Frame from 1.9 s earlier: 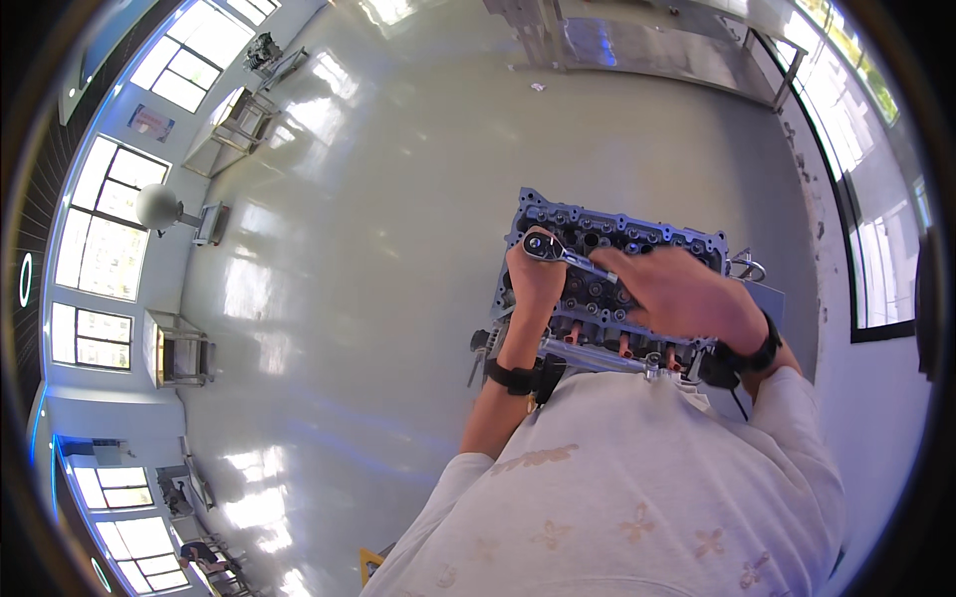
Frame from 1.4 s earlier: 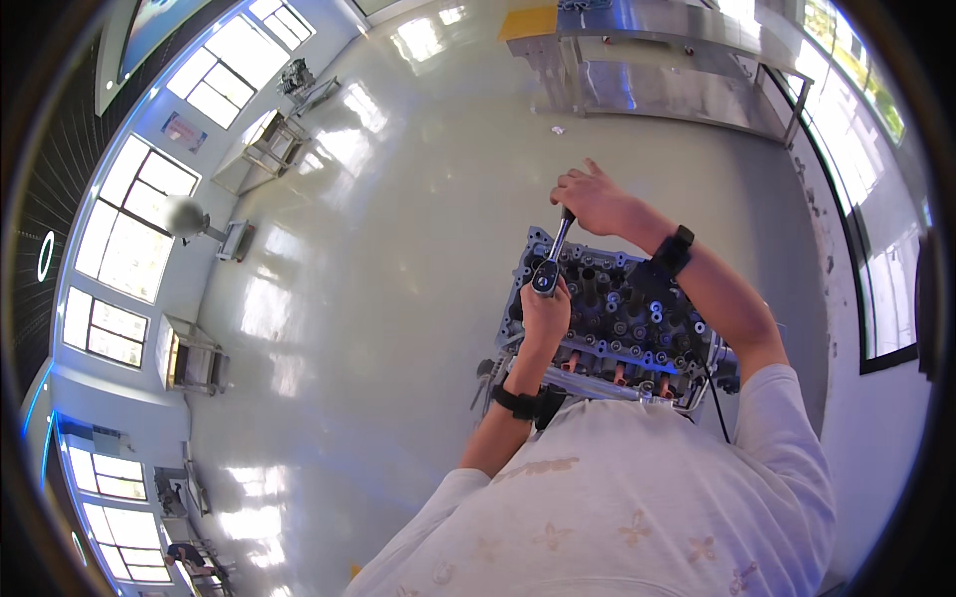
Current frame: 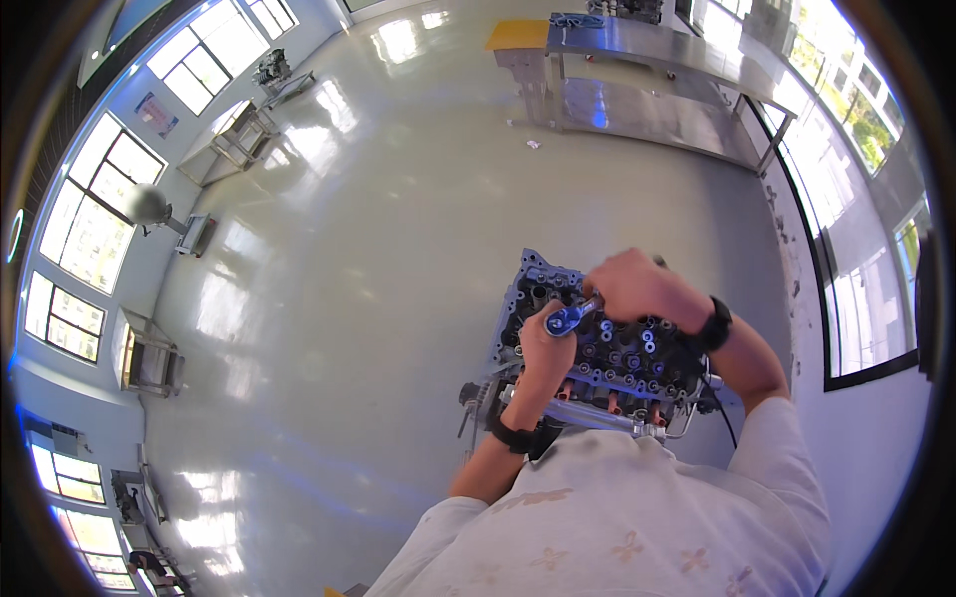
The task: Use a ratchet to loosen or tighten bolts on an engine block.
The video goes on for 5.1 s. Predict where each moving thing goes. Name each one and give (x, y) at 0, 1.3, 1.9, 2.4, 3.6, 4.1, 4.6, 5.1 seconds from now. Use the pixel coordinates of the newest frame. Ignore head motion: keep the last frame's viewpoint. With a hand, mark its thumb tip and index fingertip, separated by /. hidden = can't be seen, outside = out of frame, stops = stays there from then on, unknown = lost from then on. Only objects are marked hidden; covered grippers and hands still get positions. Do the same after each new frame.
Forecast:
chrome ratchet wrench with black grip: (586, 309) (598, 349) (595, 343) (549, 265) (568, 357) (564, 291) (570, 305) (586, 345)
left hand: (565, 316)/(569, 314) (569, 310)/(568, 311) (569, 308)/(568, 311) (543, 309)/(558, 316) (535, 313)/(549, 314) (528, 313)/(538, 313) (539, 315)/(550, 322) (531, 309)/(539, 309)
right hand: (606, 278)/(592, 267) (624, 369)/(629, 350) (622, 380)/(633, 361) (584, 249)/(577, 237) (641, 397)/(638, 372) (632, 312)/(636, 308) (615, 290)/(608, 281) (651, 387)/(644, 351)

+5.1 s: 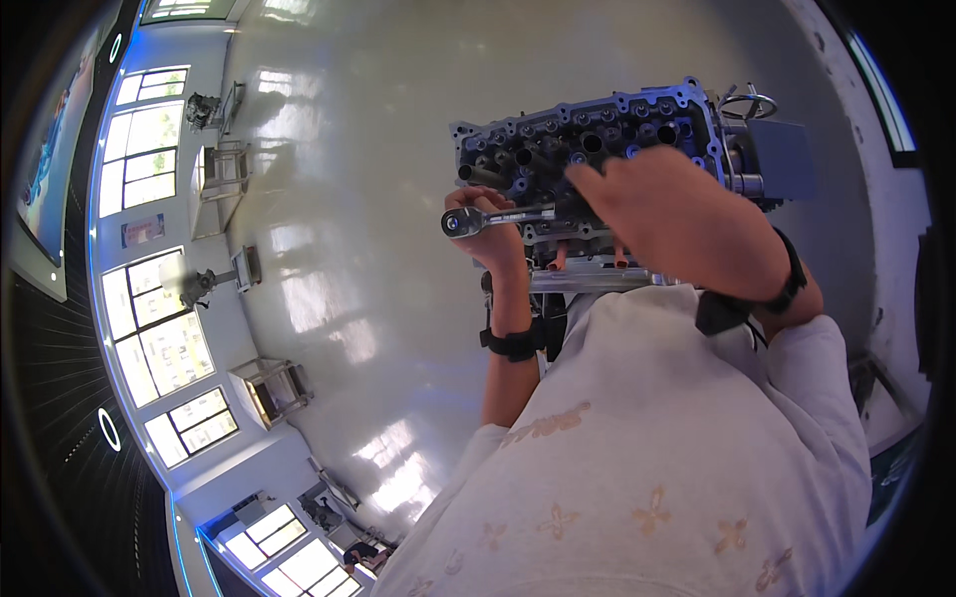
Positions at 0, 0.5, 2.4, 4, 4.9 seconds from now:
chrome ratchet wrench with black grip: (535, 213) (482, 174) (540, 156) (552, 252) (448, 155)
left hand: (471, 192)/(478, 187) (484, 211)/(497, 205) (557, 167)/(550, 165) (487, 188)/(496, 184) (488, 176)/(499, 200)
right hand: (629, 250)/(599, 204) (535, 108)/(499, 95) (525, 161)/(501, 160) (593, 330)/(576, 278) (440, 118)/(409, 130)

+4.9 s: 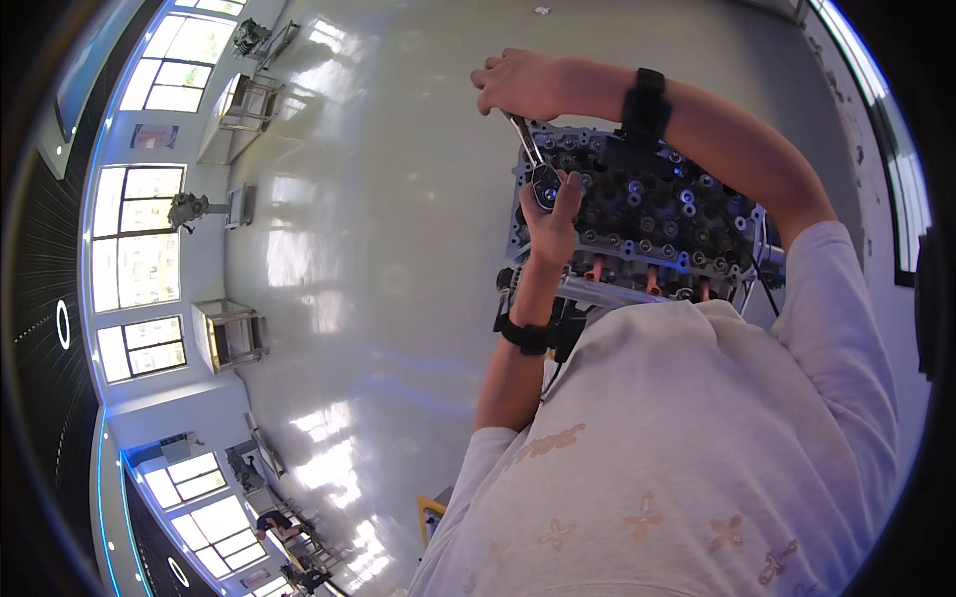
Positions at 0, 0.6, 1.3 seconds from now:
chrome ratchet wrench with black grip: (527, 142) (624, 200) (612, 160)
left hand: (565, 170)/(566, 197) (591, 187)/(574, 203) (564, 168)/(574, 183)
right hand: (525, 108)/(492, 109) (676, 226)/(687, 200) (669, 144)/(656, 128)

